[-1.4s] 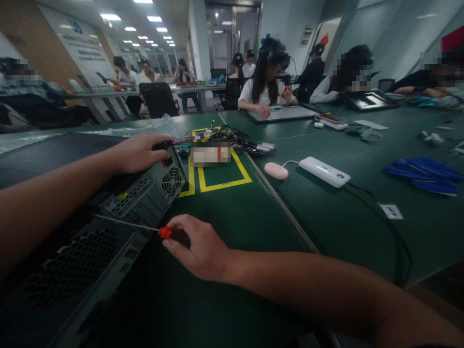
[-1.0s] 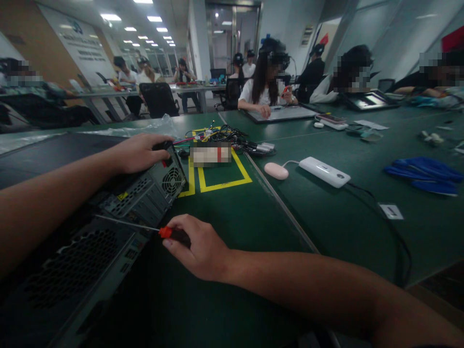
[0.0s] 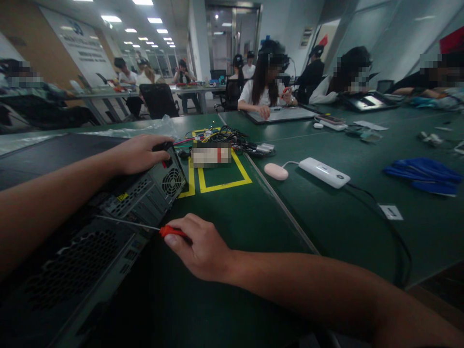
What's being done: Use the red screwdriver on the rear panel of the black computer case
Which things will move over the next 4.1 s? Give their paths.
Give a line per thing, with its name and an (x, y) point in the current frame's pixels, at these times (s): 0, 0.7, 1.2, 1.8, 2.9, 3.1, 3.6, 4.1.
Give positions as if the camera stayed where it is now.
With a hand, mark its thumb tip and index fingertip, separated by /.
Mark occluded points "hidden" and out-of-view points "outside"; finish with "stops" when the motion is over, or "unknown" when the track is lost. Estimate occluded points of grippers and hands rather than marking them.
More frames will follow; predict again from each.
right hand: (162, 238)/(163, 233) (163, 243)/(166, 231) (163, 242)/(166, 231) (162, 240)/(165, 233) (163, 243)/(165, 231) (162, 243)/(166, 231) (161, 243)/(165, 231) (159, 249)/(164, 227)

